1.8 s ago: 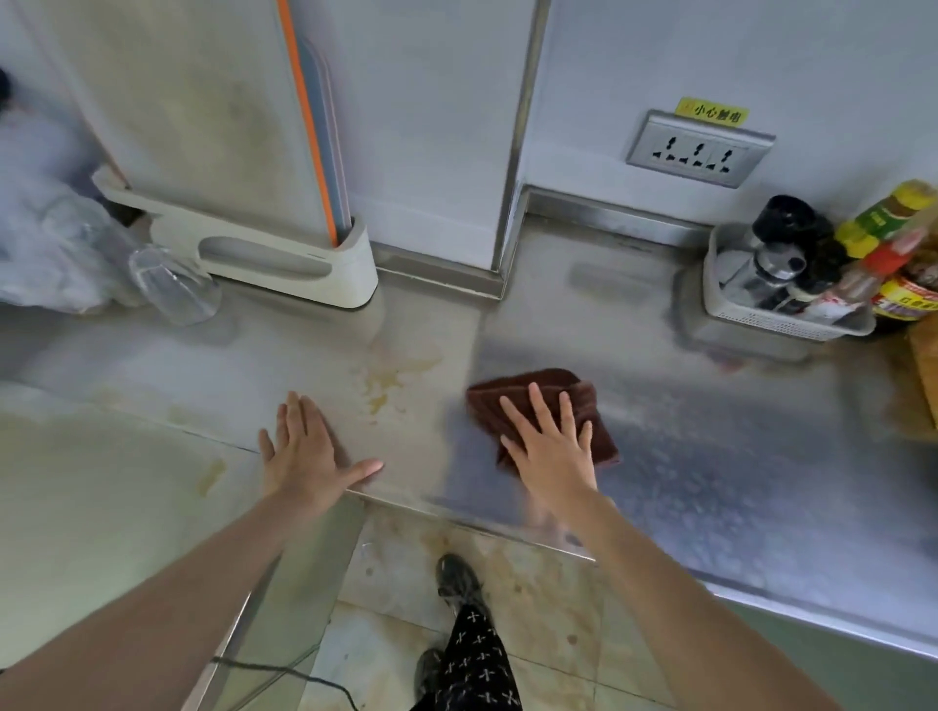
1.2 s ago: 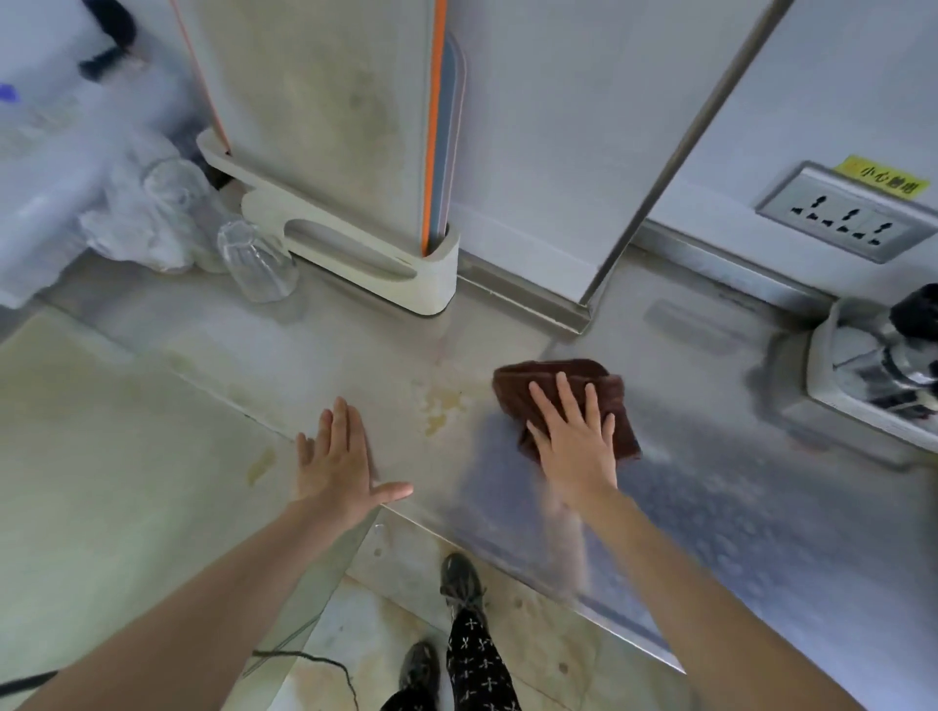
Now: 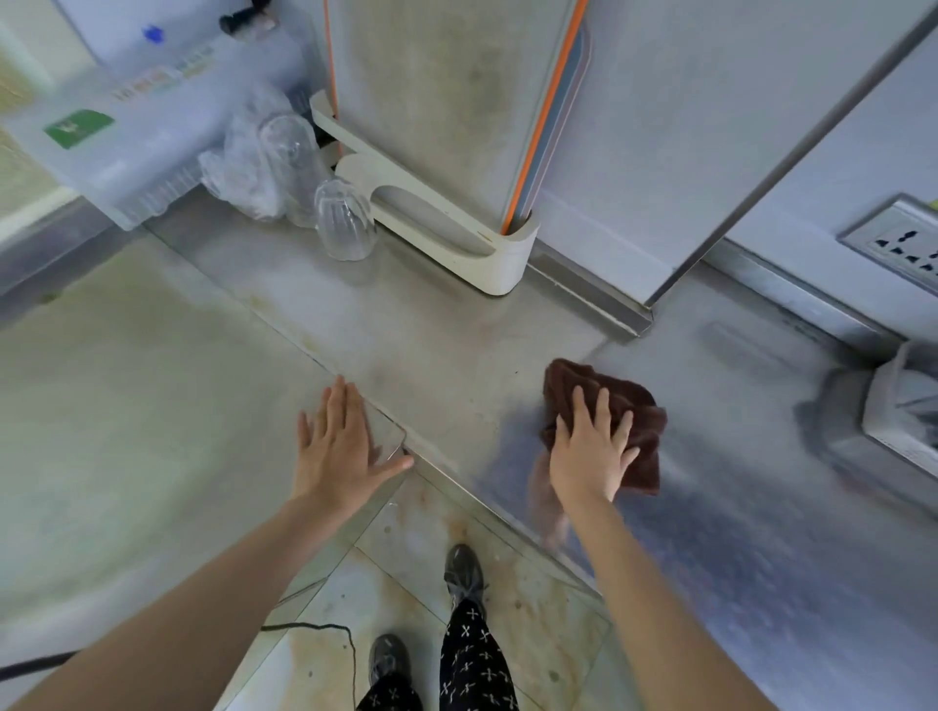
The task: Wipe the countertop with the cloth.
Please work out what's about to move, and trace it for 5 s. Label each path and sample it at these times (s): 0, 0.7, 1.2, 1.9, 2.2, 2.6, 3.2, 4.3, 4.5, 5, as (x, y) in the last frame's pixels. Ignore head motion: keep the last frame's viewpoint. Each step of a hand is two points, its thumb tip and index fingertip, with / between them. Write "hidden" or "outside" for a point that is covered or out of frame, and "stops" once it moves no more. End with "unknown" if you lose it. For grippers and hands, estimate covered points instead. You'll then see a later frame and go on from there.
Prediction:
brown cloth: (604, 424) (408, 396) (437, 361) (300, 312) (253, 313) (246, 299) (215, 283) (60, 337) (109, 298) (35, 347)
left hand: (416, 448)/(347, 375) (340, 474)/(264, 409) (271, 420)/(262, 424) (166, 391)/(133, 375) (154, 384)/(117, 365) (145, 377)/(66, 364) (126, 392)/(46, 381) (60, 423)/outside (61, 422)/outside (38, 422)/outside
right hand: (564, 416)/(581, 385) (370, 412)/(368, 372) (385, 363)/(393, 332) (271, 324)/(265, 300) (240, 322)/(216, 295) (202, 347)/(195, 296) (184, 323)/(173, 285) (21, 390)/outside (76, 339)/(60, 310) (1, 391)/outside

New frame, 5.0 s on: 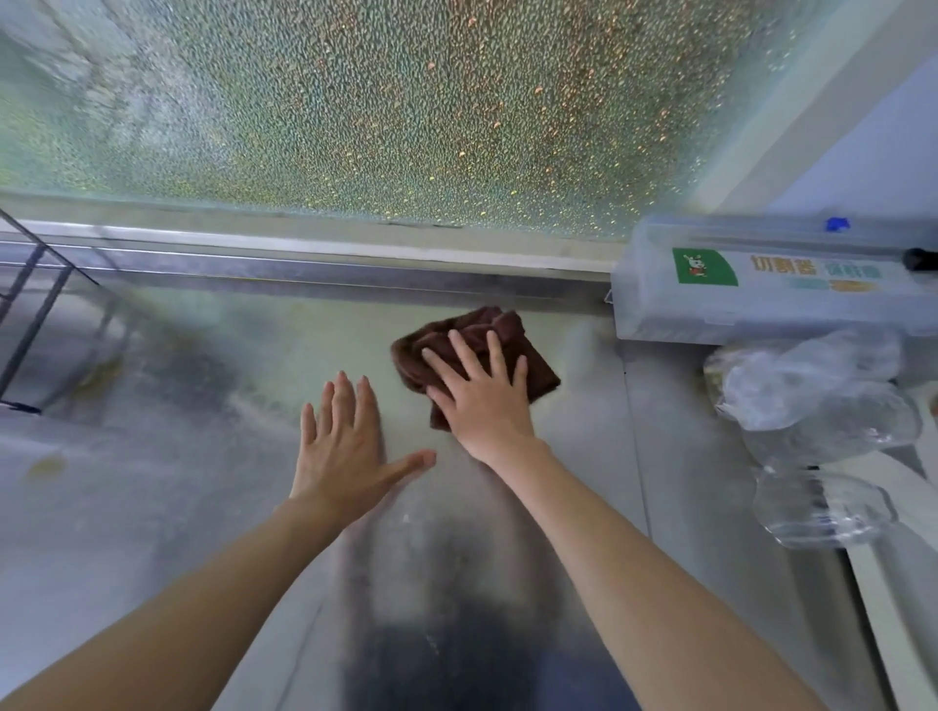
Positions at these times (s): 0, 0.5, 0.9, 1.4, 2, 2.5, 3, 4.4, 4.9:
brown cloth: (475, 365) (498, 452) (630, 489) (491, 604) (561, 620) outside (529, 695) (227, 655) (228, 555)
left hand: (439, 452)/(362, 373) (384, 561)/(325, 464) (383, 556)/(329, 463) (425, 695)/(380, 541) outside/(389, 575) outside/(359, 658) (256, 668)/(219, 571) (289, 691)/(278, 609) (290, 572)/(283, 519)
right hand: (431, 382)/(427, 344) (440, 470)/(446, 428) (579, 488)/(592, 444) (435, 654)/(437, 593) (496, 642)/(505, 579) outside/(619, 665) (463, 704)/(492, 632) (321, 639)/(358, 566) (380, 438)/(398, 401)

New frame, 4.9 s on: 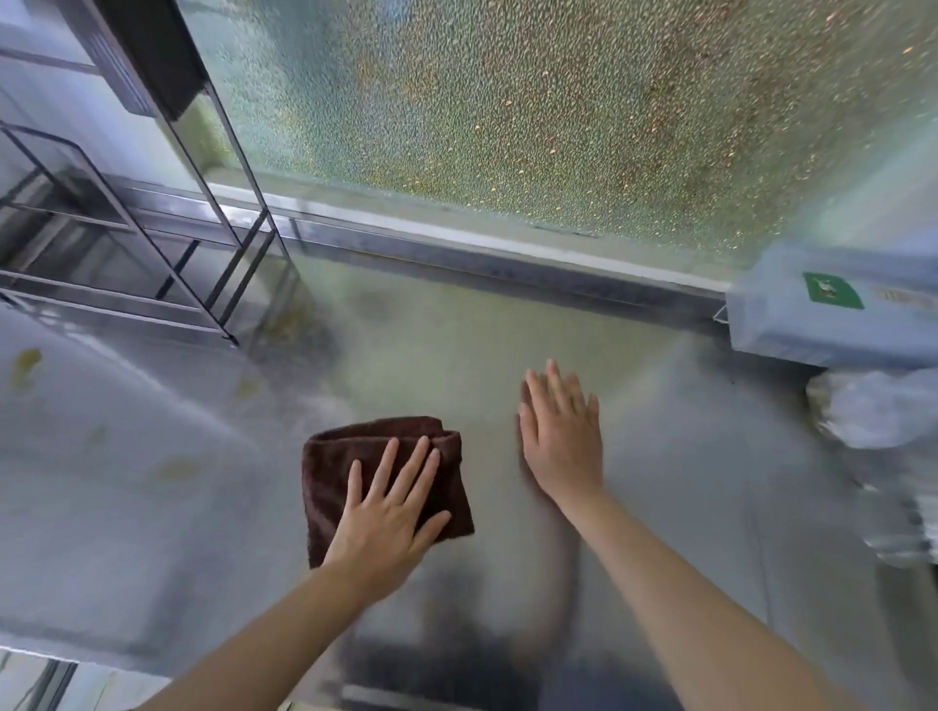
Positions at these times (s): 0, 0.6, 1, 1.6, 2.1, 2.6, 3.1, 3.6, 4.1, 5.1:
brown cloth: (385, 484) (447, 362) (424, 309) (420, 329) (383, 352) (418, 436) (353, 416) (287, 354) (330, 330) (344, 359)
left hand: (443, 504)/(424, 465) (503, 378)/(485, 346) (477, 315)/(454, 275) (469, 332)/(446, 292) (432, 354)/(405, 316) (467, 460)/(453, 397) (408, 416)/(373, 372) (336, 333)/(297, 310) (372, 337)/(362, 296) (390, 361)/(371, 320)
right hand: (524, 403)/(530, 378) (541, 376)/(548, 355) (542, 372)/(546, 353) (542, 374)/(547, 352) (545, 372)/(546, 342) (544, 372)/(548, 341) (530, 377)/(526, 355) (428, 397)/(426, 374) (428, 395)/(426, 368) (431, 392)/(431, 368)

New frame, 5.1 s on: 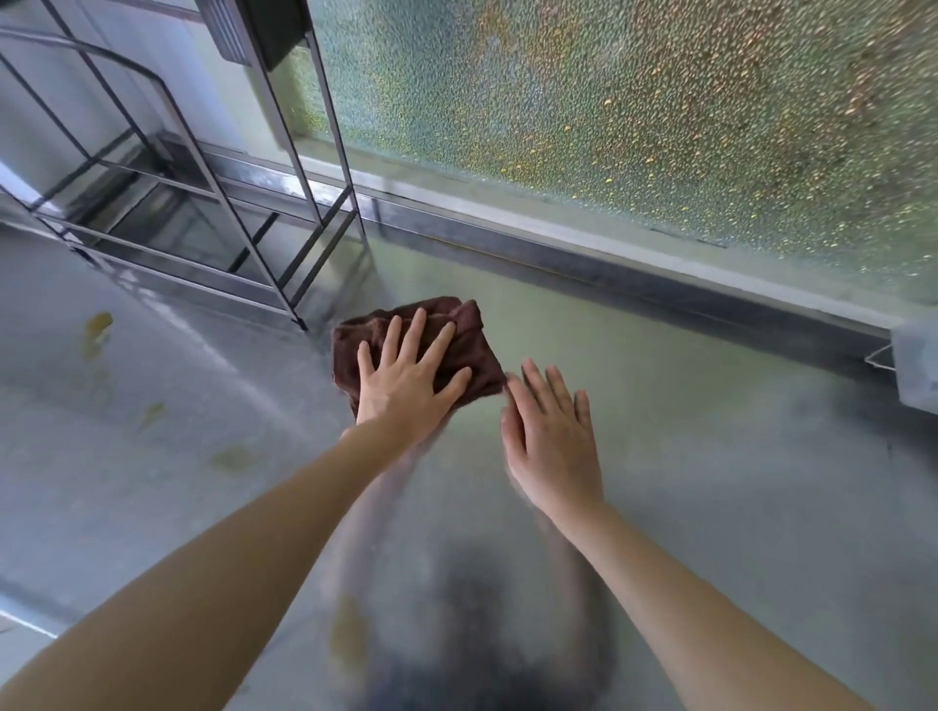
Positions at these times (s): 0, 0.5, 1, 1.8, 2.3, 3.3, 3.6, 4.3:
brown cloth: (416, 359) (443, 534) (498, 452) (483, 606) (479, 586) (507, 509) (454, 501) (350, 450)
left hand: (467, 368)/(449, 318) (450, 563)/(442, 482) (212, 512)/(197, 445) (233, 568)/(259, 432) (233, 570)/(263, 435) (294, 588)/(351, 437) (233, 511)/(250, 423) (153, 528)/(161, 402)
right hand: (510, 409)/(510, 380) (517, 524)/(509, 483) (409, 443)/(448, 390) (413, 586)/(465, 544) (409, 605)/(450, 549) (439, 501)/(478, 465) (400, 553)/(416, 491) (287, 472)/(327, 433)

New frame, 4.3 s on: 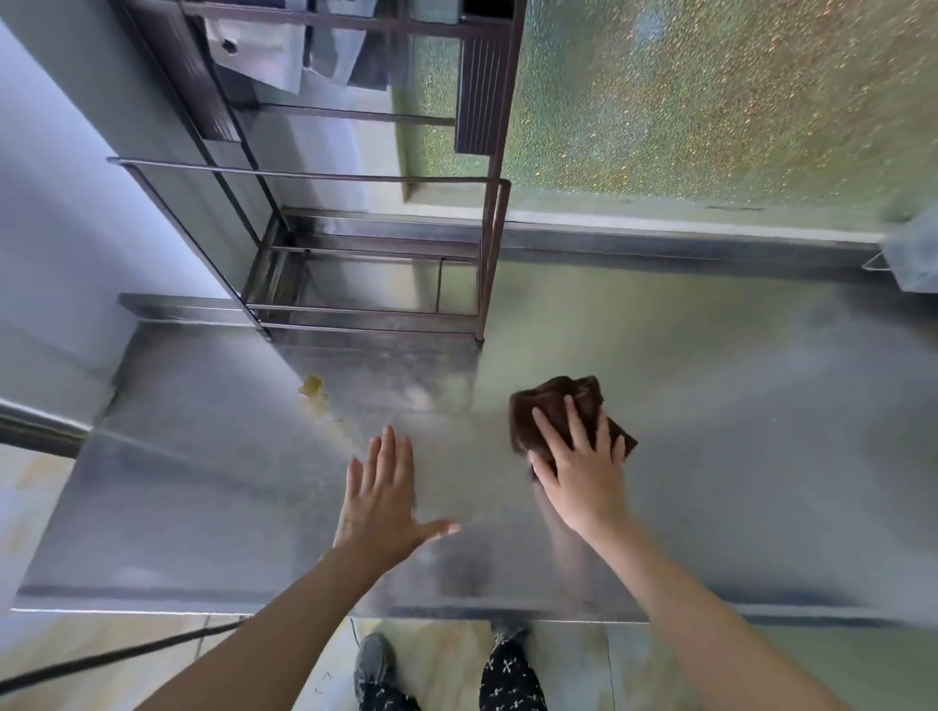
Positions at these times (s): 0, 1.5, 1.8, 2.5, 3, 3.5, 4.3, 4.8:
brown cloth: (569, 424) (388, 424) (322, 413) (241, 488) (229, 451) (161, 396) (256, 415) (254, 475)
left hand: (464, 520)/(399, 433) (248, 504)/(212, 417) (149, 549)/(116, 446) (135, 558)/(115, 449) (127, 565)/(120, 450) (107, 523)/(84, 434) (93, 586)/(47, 487) (75, 566)/(60, 510)
right hand: (531, 453)/(534, 419) (361, 465)/(364, 426) (280, 447)/(288, 415) (220, 542)/(213, 505) (210, 503)/(207, 470) (135, 437)/(121, 402) (219, 441)/(227, 404) (225, 521)/(224, 477)

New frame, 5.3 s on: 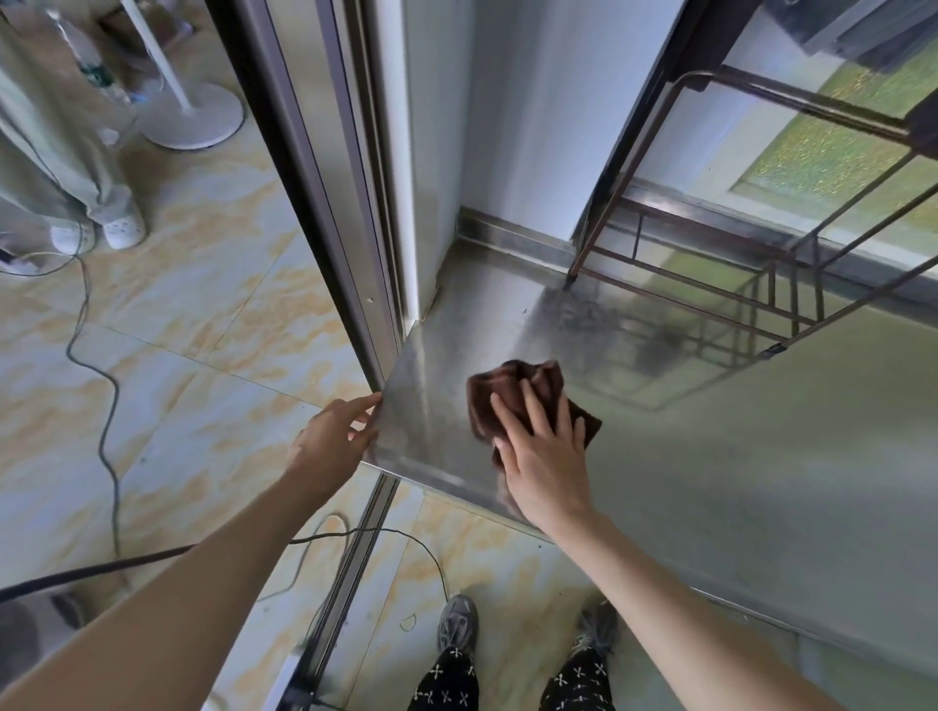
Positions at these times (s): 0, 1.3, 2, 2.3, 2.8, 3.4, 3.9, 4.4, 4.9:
brown cloth: (528, 410) (752, 515) (905, 605) (853, 570) outside outside outside outside outside
left hand: (371, 422)/(381, 392) (539, 499)/(505, 444) (701, 524)/(676, 473) (774, 530)/(727, 466) (927, 553)/(875, 490) outside outside outside outside
right hand: (499, 438)/(496, 394) (710, 529)/(714, 492) (860, 611)/(862, 567) (800, 584)/(800, 539) outside outside outside outside outside

